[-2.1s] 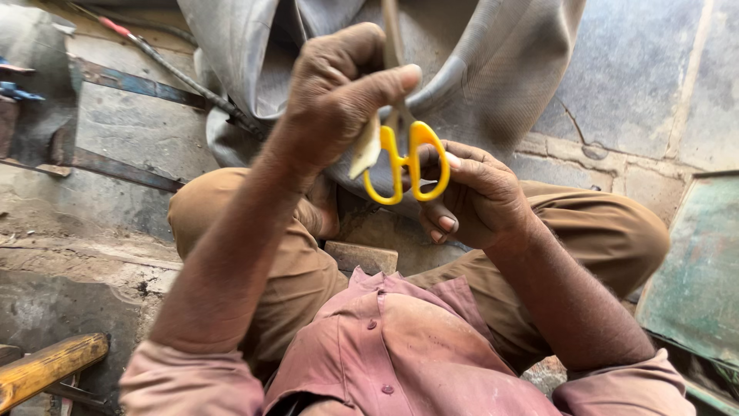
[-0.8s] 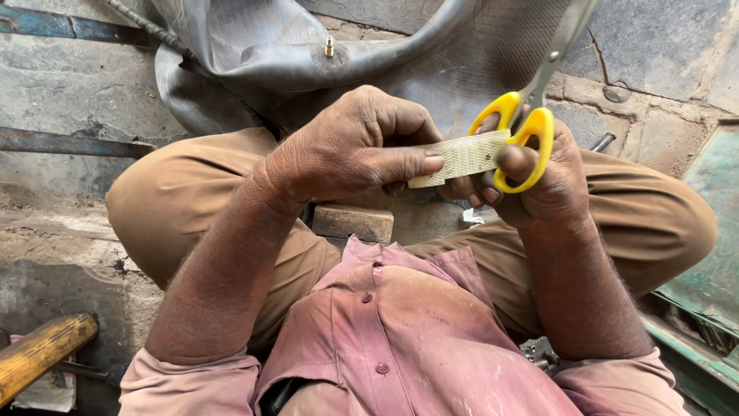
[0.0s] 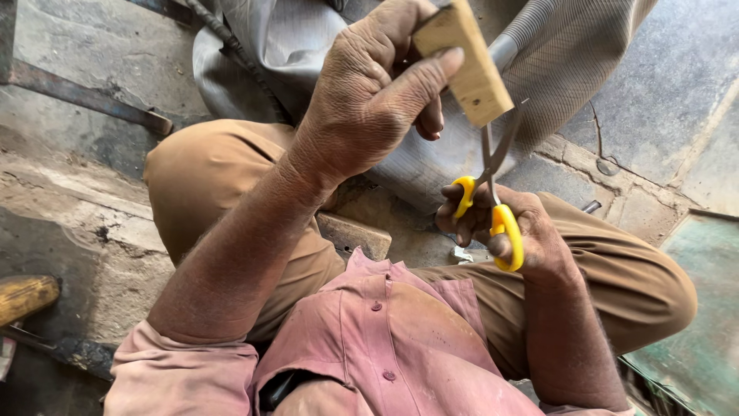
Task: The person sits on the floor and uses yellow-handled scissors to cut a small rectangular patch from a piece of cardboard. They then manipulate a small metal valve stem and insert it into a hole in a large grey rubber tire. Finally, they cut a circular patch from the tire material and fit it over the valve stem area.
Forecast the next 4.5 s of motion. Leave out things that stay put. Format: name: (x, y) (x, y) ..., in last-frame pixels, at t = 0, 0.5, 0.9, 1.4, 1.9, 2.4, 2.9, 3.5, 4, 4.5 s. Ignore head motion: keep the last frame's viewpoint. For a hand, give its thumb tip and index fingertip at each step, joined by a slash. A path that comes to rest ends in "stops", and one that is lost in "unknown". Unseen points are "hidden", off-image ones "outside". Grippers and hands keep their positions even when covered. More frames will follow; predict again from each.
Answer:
yellow-handled scissors: (490, 176) (554, 154) (566, 152) (483, 178) (459, 186) (463, 185) (463, 185) (460, 180) (462, 179) (467, 176)
beige rectangular patch sheet: (466, 62) (491, 186) (472, 150) (417, 77) (428, 88) (429, 90) (434, 94) (432, 91) (442, 106) (452, 122)
left hand: (451, 59)/(453, 45) (487, 182)/(530, 166) (487, 160)/(488, 156) (424, 98)/(431, 88) (432, 115)/(440, 111) (437, 116)/(438, 117) (442, 123)/(435, 133) (440, 120)/(442, 123) (448, 131)/(448, 127) (456, 147)/(463, 130)
right hand: (495, 238)/(452, 190) (514, 214)/(482, 186) (496, 176)/(504, 154) (489, 244)/(445, 192) (454, 249)/(435, 201) (439, 239)/(442, 190) (428, 238)/(446, 190) (428, 231)/(455, 204) (430, 231)/(453, 206) (434, 230)/(444, 190)

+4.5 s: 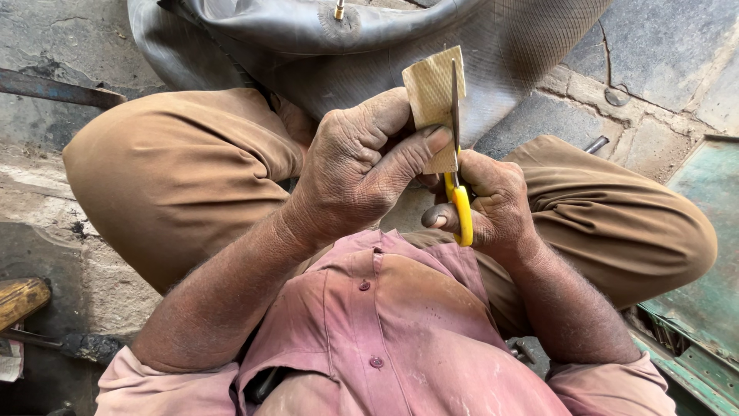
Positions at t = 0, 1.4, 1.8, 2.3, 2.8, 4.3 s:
yellow-handled scissors: (456, 156) (433, 175) (435, 170) (432, 168) (436, 160) (448, 95)
beige rectangular patch sheet: (435, 104) (406, 123) (400, 119) (404, 116) (409, 107) hidden
left hand: (442, 138)/(449, 113) (398, 142)/(384, 142) (405, 154)/(396, 140) (405, 152)/(394, 141) (414, 146)/(414, 138) (151, 360)/(149, 362)
right hand: (422, 224)/(431, 170) (441, 255)/(419, 199) (440, 245)/(425, 198) (434, 247)/(428, 196) (437, 232)/(428, 195) (440, 117)/(425, 70)

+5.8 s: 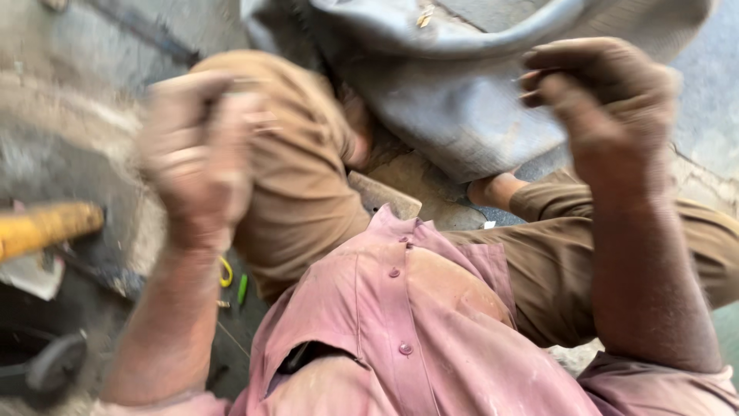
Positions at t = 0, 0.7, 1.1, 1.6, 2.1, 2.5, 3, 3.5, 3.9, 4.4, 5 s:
thin black rubber strip: hidden (517, 119) (517, 133) (516, 140) (521, 130) (514, 123) (538, 104) (539, 114) (519, 131) (514, 130) (512, 136)
left hand: (236, 99)/(238, 92) (505, 116)/(514, 114) (508, 122)/(509, 129) (514, 130)/(508, 118) (516, 132)/(516, 110) (512, 130)/(520, 109) (453, 46)/(456, 69) (530, 123)/(547, 83) (506, 121)/(509, 133) (503, 123)/(503, 139) (505, 133)/(500, 147)
right hand: (551, 73)/(548, 60) (534, 126)/(525, 116) (528, 142)/(521, 127) (525, 148)/(521, 142) (533, 133)/(525, 133) (521, 132)/(521, 131) (568, 118)/(564, 120) (555, 121)/(546, 119) (543, 129)/(526, 117) (522, 139)/(520, 125) (509, 138)/(523, 133)

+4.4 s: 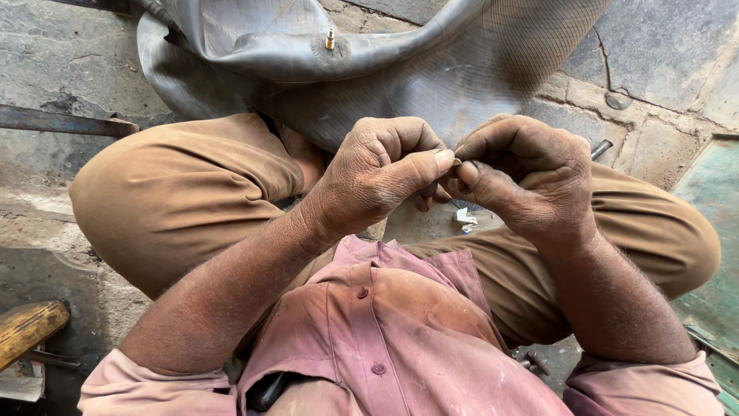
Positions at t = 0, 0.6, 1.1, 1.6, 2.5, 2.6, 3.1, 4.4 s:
thin black rubber strip: (457, 162) (457, 166) (475, 154) (458, 151) (482, 125) (460, 133) (457, 152) (509, 127)
grey rubber inner tube with brass valve: (363, 55) (363, 55) (363, 55) (363, 55) (363, 55) (363, 55) (363, 55) (354, 72)
left hand: (442, 158)/(447, 171) (448, 165)/(447, 177) (445, 161)/(444, 166) (447, 139)/(450, 133) (331, 29)/(331, 58) (380, 79)/(380, 69) (431, 174)/(434, 168) (317, 109)/(292, 47)
right hand: (467, 171)/(464, 153) (454, 168)/(468, 161) (489, 153)/(491, 151) (476, 157)/(470, 146) (503, 126)/(502, 123) (505, 131)/(502, 125) (502, 146)/(489, 134) (526, 124)/(532, 127)

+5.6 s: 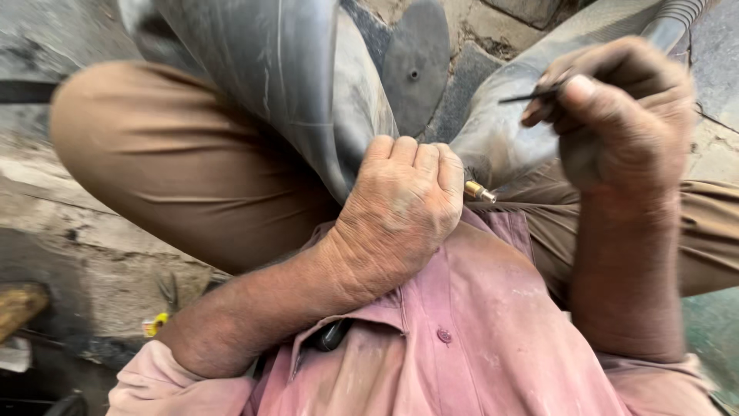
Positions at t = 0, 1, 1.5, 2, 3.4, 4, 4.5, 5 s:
thin black rubber strip: (529, 96) (438, 149) (431, 148) (428, 140) (449, 152) (428, 177) (438, 145) (444, 142)
grey rubber inner tube with brass valve: (375, 116) (413, 141) (414, 145) (416, 139) (438, 126) (432, 136) (434, 128) (445, 120)
left hand: (439, 183)/(437, 158) (412, 173)/(407, 113) (420, 169)/(407, 131) (411, 162)/(413, 125) (434, 158)/(410, 147) (407, 179)/(410, 145) (416, 159)/(410, 145) (419, 160)/(418, 143)
right hand: (577, 87)/(572, 90) (451, 127)/(461, 107) (444, 125)/(452, 112) (438, 119)/(449, 103) (466, 146)/(471, 139) (430, 198)/(438, 186) (481, 141)/(456, 138) (468, 159)/(463, 137)

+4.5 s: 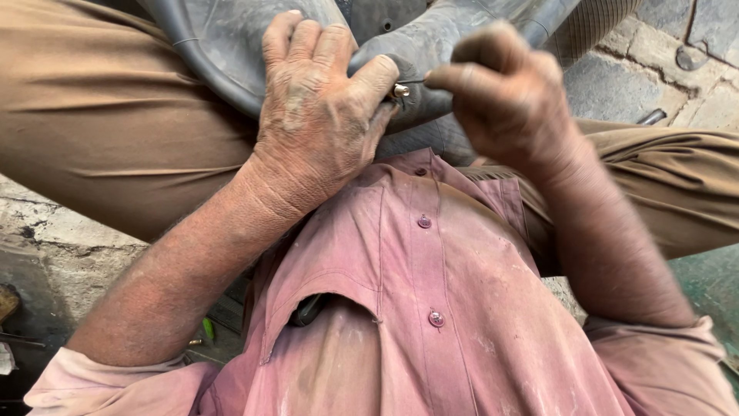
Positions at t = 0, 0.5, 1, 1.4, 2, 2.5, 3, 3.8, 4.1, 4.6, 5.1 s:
grey rubber inner tube with brass valve: (404, 58) (410, 52) (408, 51) (405, 51) (410, 55) (404, 52) (395, 49) (392, 47) (393, 51) (406, 44) (412, 41)
left hand: (389, 100)/(380, 83) (392, 101)/(389, 80) (390, 107)/(393, 82) (393, 106)/(392, 82) (392, 96)/(383, 82) (390, 125)/(381, 76) (378, 101)/(377, 73) (375, 105)/(370, 74) (370, 97)/(358, 96) (375, 96)/(364, 70) (365, 97)/(357, 73)
right hand: (458, 78)/(430, 73) (445, 99)/(438, 73) (415, 83)/(427, 67) (425, 96)/(416, 76) (410, 117)/(404, 101) (396, 96)/(393, 99) (408, 81)/(397, 97) (391, 95)/(398, 83) (398, 95)/(407, 80) stops

